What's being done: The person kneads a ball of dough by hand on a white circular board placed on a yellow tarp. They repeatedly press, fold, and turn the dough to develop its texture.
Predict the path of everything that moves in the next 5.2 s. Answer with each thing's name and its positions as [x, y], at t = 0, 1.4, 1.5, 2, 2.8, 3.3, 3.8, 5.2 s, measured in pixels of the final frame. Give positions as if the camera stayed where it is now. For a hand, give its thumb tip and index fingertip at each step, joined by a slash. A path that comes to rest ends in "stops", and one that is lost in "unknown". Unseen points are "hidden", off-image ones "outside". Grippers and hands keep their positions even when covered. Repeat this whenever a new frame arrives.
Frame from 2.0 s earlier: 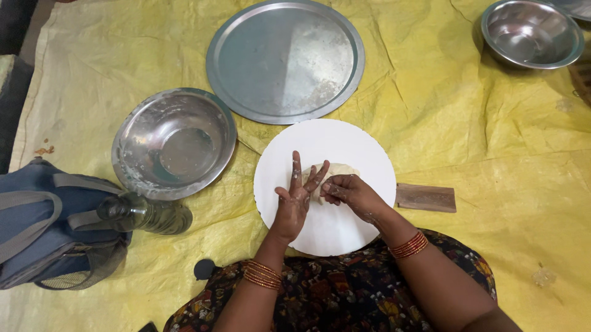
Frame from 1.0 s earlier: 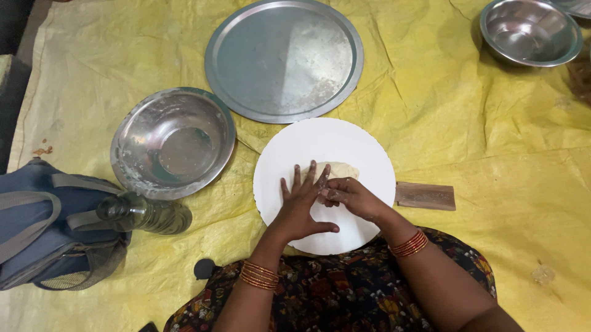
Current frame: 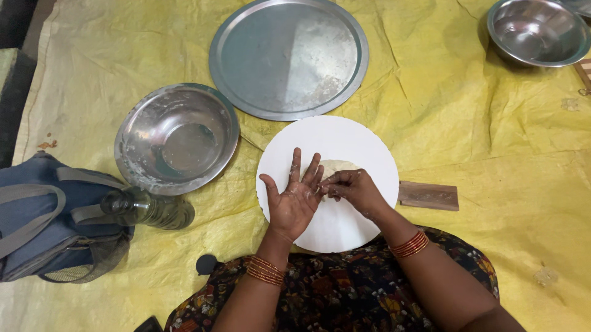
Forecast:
pale dough ball: [334, 173] [334, 173] [334, 173] [322, 179] [321, 155] [325, 176] [323, 199] [320, 209]
left hand: [258, 174]/[298, 149] [319, 207]/[324, 159] [331, 215]/[321, 164] [295, 207]/[278, 181] [293, 198]/[275, 178] [299, 231]/[287, 216] [289, 211]/[288, 222] [297, 244]/[286, 226]
right hand: [327, 189]/[324, 186] [324, 186]/[321, 189] [326, 186]/[322, 188] [349, 178]/[338, 172] [291, 152]/[304, 149] [297, 218]/[296, 180] [322, 212]/[331, 183] [297, 211]/[307, 198]

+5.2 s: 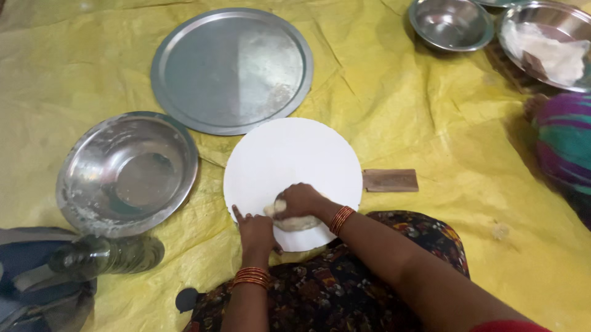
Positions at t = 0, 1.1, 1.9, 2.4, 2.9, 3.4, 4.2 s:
pale dough ball: [295, 214] [279, 189] [270, 185] [295, 176] [293, 184] [315, 206] [287, 161]
right hand: [273, 220]/[280, 205] [263, 196]/[283, 158] [251, 175]/[259, 166] [295, 221]/[289, 182] [285, 153]/[293, 154] [306, 241]/[303, 210] [267, 150]/[280, 147]

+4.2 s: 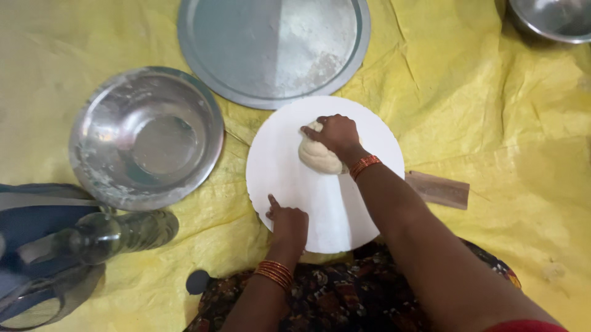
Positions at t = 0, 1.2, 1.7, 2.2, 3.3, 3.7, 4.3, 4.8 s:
pale dough ball: [322, 150] [321, 185] [331, 186] [327, 178] [327, 200] [326, 175] [342, 192] [325, 175]
left hand: [294, 248]/[283, 224] [290, 233]/[285, 227] [295, 246]/[289, 223] [296, 252]/[284, 233] [293, 245]/[287, 229] [297, 249]/[286, 227] [296, 239]/[294, 220] [291, 219]/[289, 222]
right hand: [301, 135]/[317, 131] [321, 230]/[320, 215] [297, 213]/[297, 196] [292, 202]/[295, 177] [336, 198]/[337, 187] [289, 182]/[298, 171] [307, 207]/[319, 197] [363, 181]/[363, 186]

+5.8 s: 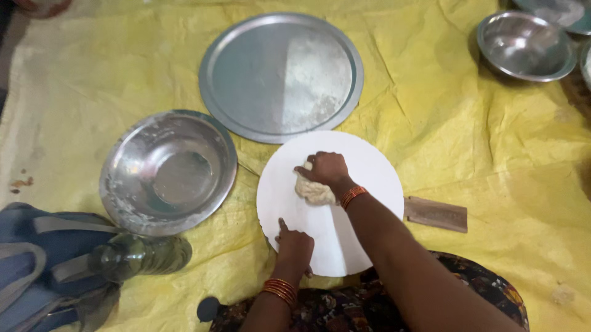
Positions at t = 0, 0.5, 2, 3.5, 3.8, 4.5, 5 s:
pale dough ball: [316, 184] [332, 226] [349, 214] [345, 199] [339, 217] stops
left hand: [303, 270]/[292, 253] [303, 268]/[294, 250] [297, 247]/[291, 245] [310, 266]/[292, 242] [316, 258]/[294, 227] [339, 245]/[322, 205] [326, 236]/[329, 204]
right hand: [296, 171]/[310, 165] [330, 226]/[327, 205] [347, 217]/[351, 188] [332, 222]/[342, 184] [338, 222]/[332, 219] [339, 204]/[335, 204] [355, 178]/[349, 183]

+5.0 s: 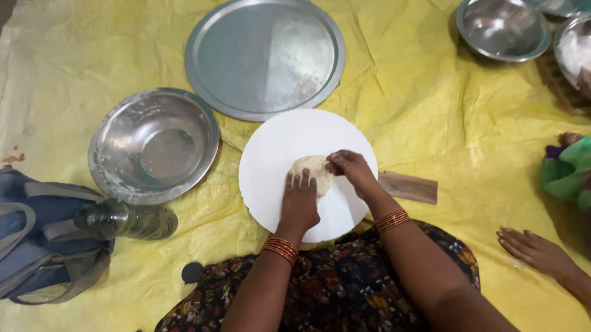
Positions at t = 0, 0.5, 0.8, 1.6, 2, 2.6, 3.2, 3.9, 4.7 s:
pale dough ball: [310, 176] [310, 176] [310, 176] [310, 176] [310, 176] [310, 176] [307, 187] [296, 160] [304, 169]
left hand: [308, 209]/[311, 180] [310, 211]/[308, 174] [307, 202]/[309, 166] [243, 175]/[267, 150] [236, 178]/[271, 147] [254, 175]/[290, 154] [299, 242]/[283, 219] [318, 254]/[299, 226] [317, 248]/[302, 229]
right hand: [334, 154]/[329, 160] [313, 170]/[320, 184] [305, 186]/[311, 193] [318, 169]/[317, 176] [313, 177]/[312, 178] [312, 179]/[308, 180] [313, 188]/[315, 169] [285, 156]/[297, 153] [306, 202]/[312, 171]

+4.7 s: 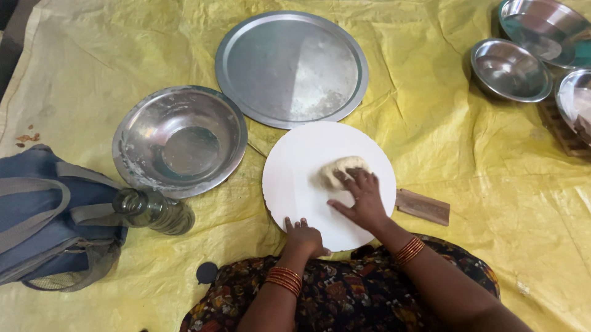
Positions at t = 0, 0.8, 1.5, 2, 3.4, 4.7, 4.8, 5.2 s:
pale dough ball: [344, 172] [325, 179] [324, 197] [325, 170] [324, 184] [334, 211] [334, 204] [319, 178]
left hand: [330, 254]/[312, 235] [331, 253]/[314, 242] [328, 248]/[311, 242] [329, 248]/[312, 241] [329, 251]/[312, 240] [323, 255]/[309, 233] [321, 259]/[315, 236] [312, 240]/[308, 248]
right hand: [329, 207]/[338, 177] [304, 191]/[304, 173] [318, 207]/[314, 191] [324, 218]/[325, 188] [305, 192]/[315, 175] [325, 237]/[323, 203] [317, 233]/[314, 199] [303, 177]/[309, 163]

